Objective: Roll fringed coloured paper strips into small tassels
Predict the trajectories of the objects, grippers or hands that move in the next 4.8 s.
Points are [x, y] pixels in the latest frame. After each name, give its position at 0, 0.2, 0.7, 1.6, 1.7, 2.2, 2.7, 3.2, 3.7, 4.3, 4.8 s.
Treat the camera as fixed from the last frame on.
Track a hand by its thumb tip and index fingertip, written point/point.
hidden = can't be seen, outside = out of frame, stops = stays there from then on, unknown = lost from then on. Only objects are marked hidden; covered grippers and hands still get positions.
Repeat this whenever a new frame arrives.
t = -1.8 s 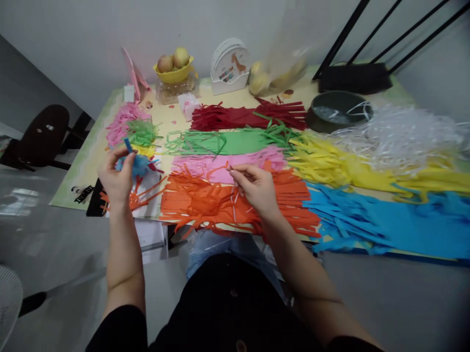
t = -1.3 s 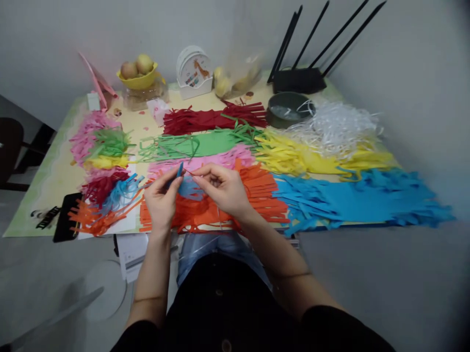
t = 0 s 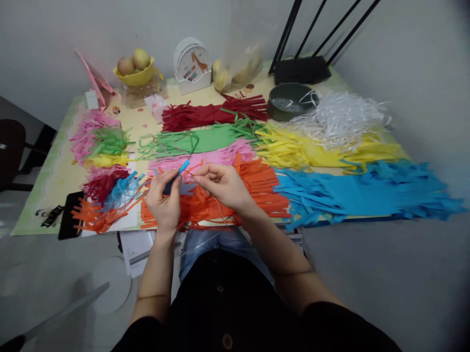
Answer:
needle with white string: [191, 174] [191, 173] [201, 169] [206, 162] [201, 164] [200, 160] [204, 163] [201, 168] [201, 168] [201, 168] [219, 151]
blue paper tassel: [178, 182] [179, 181] [177, 186] [200, 197] stops
dark red paper tassel: [105, 180] [105, 180] [105, 180] [61, 161] [100, 169] [197, 185] [196, 182] [195, 182] [194, 182] [196, 182] [187, 192]
left hand: [180, 177]/[180, 171] [181, 178]/[181, 172] [198, 190]/[203, 186] [27, 138]/[26, 147] [92, 141]/[89, 149] [200, 171]/[189, 165] [190, 169]/[189, 164] [188, 170]/[188, 164] [188, 173]/[190, 166] [189, 173]/[193, 167] [175, 174]/[179, 175]
right hand: [191, 178]/[195, 181] [191, 177]/[195, 180] [201, 168]/[206, 170] [203, 164]/[207, 165] [199, 166]/[203, 167] [198, 160]/[197, 162] [205, 165]/[203, 167] [201, 171]/[202, 176] [200, 171]/[201, 176] [199, 171]/[200, 172] [213, 155]/[215, 160]

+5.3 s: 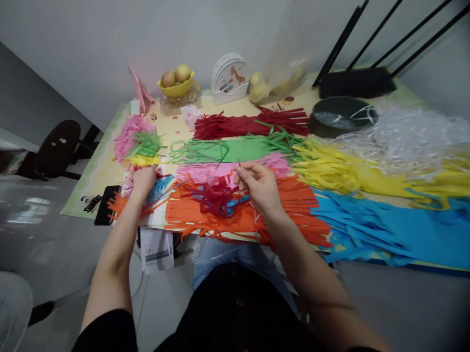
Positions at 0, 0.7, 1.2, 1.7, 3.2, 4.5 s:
needle with white string: [239, 166] [246, 165] [224, 159] [244, 150] [258, 157] [227, 167]
pink paper tassel: [130, 180] [130, 161] [229, 180] [241, 177] [233, 189] [233, 189]
yellow paper tassel: [144, 160] [144, 160] [144, 160] [144, 160] [144, 160] [214, 183]
left hand: [155, 172]/[155, 170] [114, 148]/[111, 148] [218, 160]/[210, 157] [230, 169]/[226, 168] [177, 161]/[180, 162] [224, 166]/[215, 164]
right hand: [237, 169]/[237, 173] [242, 168]/[243, 171] [227, 162]/[223, 160] [242, 158]/[237, 158] [255, 159]/[253, 164] [228, 170]/[229, 176]

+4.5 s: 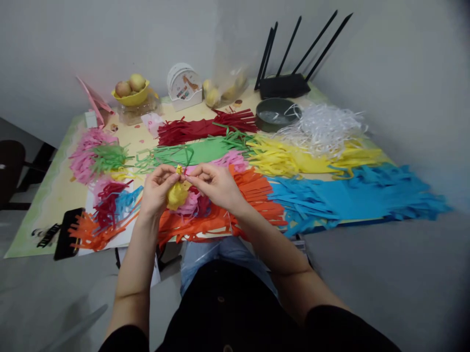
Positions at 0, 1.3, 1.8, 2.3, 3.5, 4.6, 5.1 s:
needle with white string: [185, 175] [218, 156] [201, 167] [193, 161] [198, 176] [194, 178] [180, 187]
yellow paper tassel: [177, 192] [187, 193] stops
green paper tassel: [109, 158] [109, 158] [111, 154] [180, 193] [194, 196] [171, 210] [171, 210]
orange paper tassel: [90, 233] [90, 233] [90, 233] [90, 233] [90, 233] [139, 222] [168, 208]
left hand: [181, 175]/[175, 173] [165, 167]/[166, 167] [98, 143]/[99, 142] [191, 174]/[188, 167] [199, 185]/[201, 181] [123, 213]/[116, 208] [167, 190]/[168, 184]
right hand: [184, 178]/[190, 183] [213, 156]/[218, 158] [200, 170]/[203, 169] [194, 165]/[193, 165] [196, 178]/[198, 178] [191, 181]/[195, 181] [180, 192]/[186, 195]

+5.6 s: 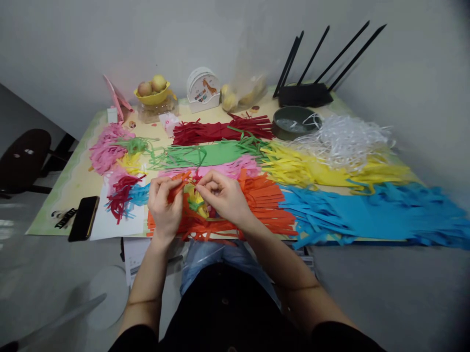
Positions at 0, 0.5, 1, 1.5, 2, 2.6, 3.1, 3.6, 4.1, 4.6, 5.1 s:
needle with white string: [195, 184] [194, 185] [196, 183] [215, 169] [193, 179] [202, 170] [208, 171] [198, 178] [201, 179] [220, 165] [212, 166]
orange paper tassel: [181, 202] [183, 209] [189, 215] [208, 213] stops
blue paper tassel: [139, 195] [139, 195] [139, 195] [148, 193] [160, 179] [188, 185] [189, 189] [187, 182] [188, 183] [184, 193] [196, 206]
dark red paper tassel: [121, 194] [121, 194] [121, 194] [121, 194] [121, 194] [121, 194] [121, 194] [121, 194] [121, 194] [121, 194] [136, 195]
left hand: [180, 185]/[182, 183] [179, 188]/[186, 185] [193, 199]/[198, 197] [153, 176]/[149, 181] [169, 176]/[166, 173] [196, 182]/[199, 175] [190, 179]/[191, 176] [189, 179]/[191, 173] [190, 181]/[192, 175] [197, 195]/[199, 192] [147, 179]/[144, 181]
right hand: [196, 187]/[201, 191] [195, 187]/[200, 190] [196, 182]/[199, 183] [212, 174]/[215, 175] [195, 184]/[197, 187] [203, 174]/[200, 170] [206, 177]/[202, 175] [199, 183]/[197, 183] [198, 182]/[195, 171] [216, 166]/[220, 166] [211, 171]/[214, 172]

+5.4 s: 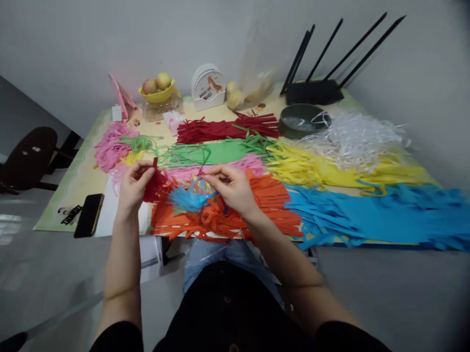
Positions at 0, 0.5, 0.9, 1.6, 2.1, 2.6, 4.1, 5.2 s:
needle with white string: [201, 173] [204, 174] [202, 175] [201, 178] [214, 168] [218, 164] [206, 176] [205, 168]
dark red paper tassel: [155, 183] [197, 195] stops
pink paper tassel: [119, 176] [119, 176] [119, 176] [119, 176] [119, 176] [122, 181] [197, 188] [187, 200]
yellow paper tassel: [134, 157] [134, 157] [134, 157] [134, 157] [134, 157] [134, 157] hidden [162, 166]
left hand: [155, 169]/[154, 167] [194, 178]/[189, 170] [192, 178]/[189, 171] [196, 180]/[191, 177] [202, 189]/[197, 189] [134, 172]/[134, 173] [198, 178]/[199, 175] [159, 159]/[159, 160]
right hand: [204, 177]/[206, 179] [203, 177]/[203, 182] [203, 178]/[204, 184] [199, 181]/[198, 171] [213, 168]/[217, 168] [215, 167]/[217, 168] [202, 177]/[201, 170] [204, 171]/[205, 172]

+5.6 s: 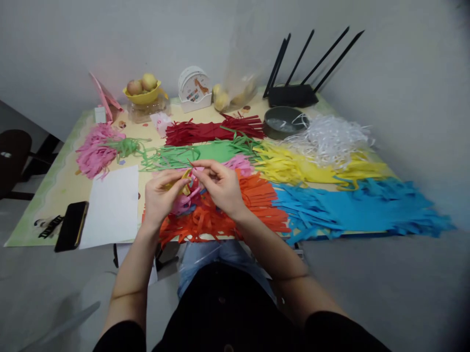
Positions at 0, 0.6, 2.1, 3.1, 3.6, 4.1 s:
needle with white string: [192, 168] [193, 176] [193, 178] [202, 163] [180, 164] [179, 165]
yellow paper tassel: [182, 183] [179, 186] [185, 184] [163, 171] stops
green paper tassel: [126, 148] [126, 148] [126, 148] [121, 149] [160, 163] [167, 179]
left hand: [190, 179]/[190, 175] [184, 175]/[182, 169] [185, 179]/[187, 174] [138, 149]/[137, 149] [162, 158]/[160, 149] [171, 167]/[174, 161]
right hand: [192, 175]/[189, 173] [195, 179]/[193, 180] [190, 180]/[191, 178] [199, 166]/[201, 171] [182, 168]/[182, 170] [181, 168]/[180, 172]

